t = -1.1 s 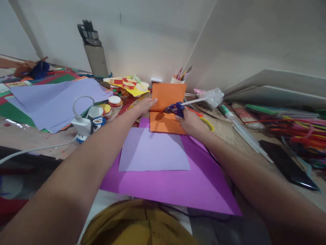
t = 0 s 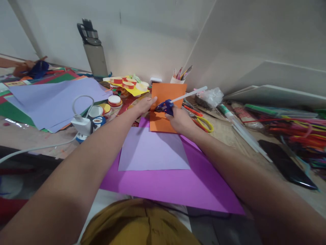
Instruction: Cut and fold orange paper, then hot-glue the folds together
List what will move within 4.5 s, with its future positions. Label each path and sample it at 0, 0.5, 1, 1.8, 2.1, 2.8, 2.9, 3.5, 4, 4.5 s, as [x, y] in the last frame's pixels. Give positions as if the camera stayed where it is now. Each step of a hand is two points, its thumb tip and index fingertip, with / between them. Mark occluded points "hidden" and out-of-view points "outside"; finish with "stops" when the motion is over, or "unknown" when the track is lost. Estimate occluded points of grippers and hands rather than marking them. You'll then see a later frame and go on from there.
blue hot glue gun: [166, 107] [186, 109] [233, 114] [229, 118] [225, 117] [213, 98] [202, 97] [194, 98] [195, 97] [190, 94]
long white glue stick: [188, 95] [220, 98] [282, 111] [274, 122] [267, 122] [249, 112] [241, 111] [242, 113] [242, 114] [230, 106]
right hand: [166, 115]/[166, 109] [185, 117]/[185, 114] [222, 120]/[224, 119] [219, 119]/[223, 118] [216, 119]/[220, 119] [206, 104]/[208, 104] [198, 106]/[199, 104] [222, 103]/[222, 105] [224, 102]/[222, 108] [208, 108]/[206, 113]

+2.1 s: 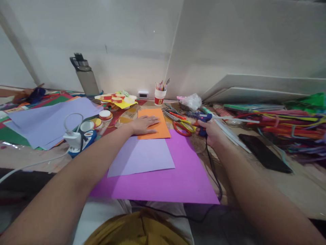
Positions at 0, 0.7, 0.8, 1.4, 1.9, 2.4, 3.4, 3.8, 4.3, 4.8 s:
blue hot glue gun: [203, 119] [185, 104] [176, 105] [171, 106] [170, 105] [166, 103] [171, 105] [170, 105] [171, 105] [169, 106]
long white glue stick: [234, 119] [212, 112] [206, 112] [206, 115] [206, 115] [198, 110] [199, 114] [196, 112] [196, 117] [195, 118]
left hand: [158, 132]/[161, 121] [177, 121]/[176, 121] [180, 124]/[176, 121] [175, 122]/[174, 120] [176, 120]/[173, 119] [173, 118]/[171, 120] [172, 118]/[171, 121] [173, 117]/[171, 121] [172, 115]/[171, 120] [166, 108]/[172, 119]
right hand: [195, 121]/[199, 121] [179, 110]/[183, 109] [173, 112]/[175, 110] [190, 108]/[192, 110] [191, 108]/[192, 112] [179, 113]/[180, 117] [185, 112]/[184, 120] [189, 113]/[186, 117] [186, 112]/[185, 120] [185, 115]/[184, 117]

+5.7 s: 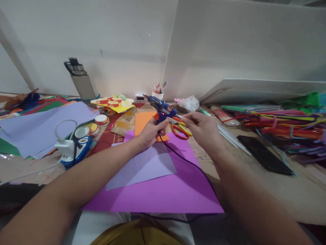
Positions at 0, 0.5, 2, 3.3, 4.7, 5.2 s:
blue hot glue gun: [162, 108] [161, 107] [168, 107] [162, 110] [155, 107] [156, 107]
long white glue stick: [191, 122] [189, 120] [192, 119] [184, 125] [181, 127] [183, 130]
left hand: [171, 119]/[166, 123] [170, 117]/[165, 123] [159, 106]/[172, 119] [172, 121]/[164, 129] [167, 115]/[157, 124] [168, 116]/[158, 124]

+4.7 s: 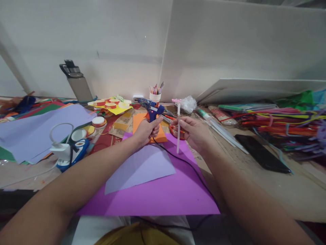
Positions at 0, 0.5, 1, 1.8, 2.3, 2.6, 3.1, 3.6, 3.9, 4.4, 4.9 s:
blue hot glue gun: [152, 108] [153, 109] [153, 109] [155, 110] [153, 111] [154, 112] [156, 112] [154, 111] [159, 114] stops
long white glue stick: [179, 128] [181, 132] [180, 132] [186, 129] [197, 110] [196, 110] [198, 112] [188, 115] [190, 115] [193, 117] [195, 118]
left hand: [165, 117]/[154, 125] [166, 117]/[155, 125] [166, 118]/[156, 126] [167, 119]/[157, 126] [164, 116]/[156, 126] [166, 117]/[158, 126] [168, 118]/[160, 129] [168, 119]/[160, 129] [172, 122]/[164, 131] stops
right hand: [176, 120]/[176, 122] [175, 124]/[182, 125] [178, 123]/[176, 119] [186, 117]/[186, 114] [206, 105]/[209, 108] [204, 105]/[209, 108] [203, 105]/[205, 111] [190, 110]/[193, 112] [181, 110]/[182, 113] [179, 112]/[179, 113] [177, 112]/[179, 120]

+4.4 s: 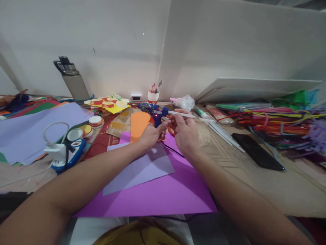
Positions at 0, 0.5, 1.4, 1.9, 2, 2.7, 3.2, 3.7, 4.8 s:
blue hot glue gun: [156, 112] [158, 113] [159, 113] [165, 112] [169, 112] [178, 112] [180, 114] [182, 113] [186, 112]
folded orange paper: [143, 125] [143, 125] [143, 125] [143, 125] [143, 125] [148, 125] [147, 124] [146, 126] [143, 112]
long white glue stick: [191, 116] [193, 117] [193, 118] [196, 117] [198, 117] [206, 118] [210, 112] [210, 111] [209, 117]
left hand: [170, 121]/[164, 130] [170, 122]/[164, 132] [169, 122]/[165, 135] [176, 124]/[173, 135] [176, 128]/[170, 136] [151, 141]/[148, 136] [141, 115]/[142, 118] [147, 125]/[137, 124] [118, 79]/[132, 83]
right hand: [177, 111]/[177, 112] [176, 111]/[178, 119] [179, 111]/[179, 118] [168, 114]/[168, 120] [172, 111]/[170, 115] [182, 110]/[177, 114] [182, 111]/[181, 117] [185, 110]/[182, 116] [188, 107]/[182, 113]

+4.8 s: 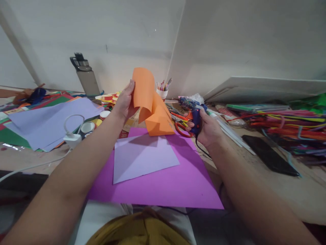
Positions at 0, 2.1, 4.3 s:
blue hot glue gun: [196, 110] [182, 125] [162, 110]
folded orange paper: [152, 108] [152, 117] [152, 120]
long white glue stick: [220, 115] [206, 113] [182, 95]
left hand: [131, 74]/[143, 79] [135, 96]/[134, 102] [137, 106]/[137, 107]
right hand: [199, 104]/[192, 110] [183, 122]/[181, 125] [163, 112]/[163, 111]

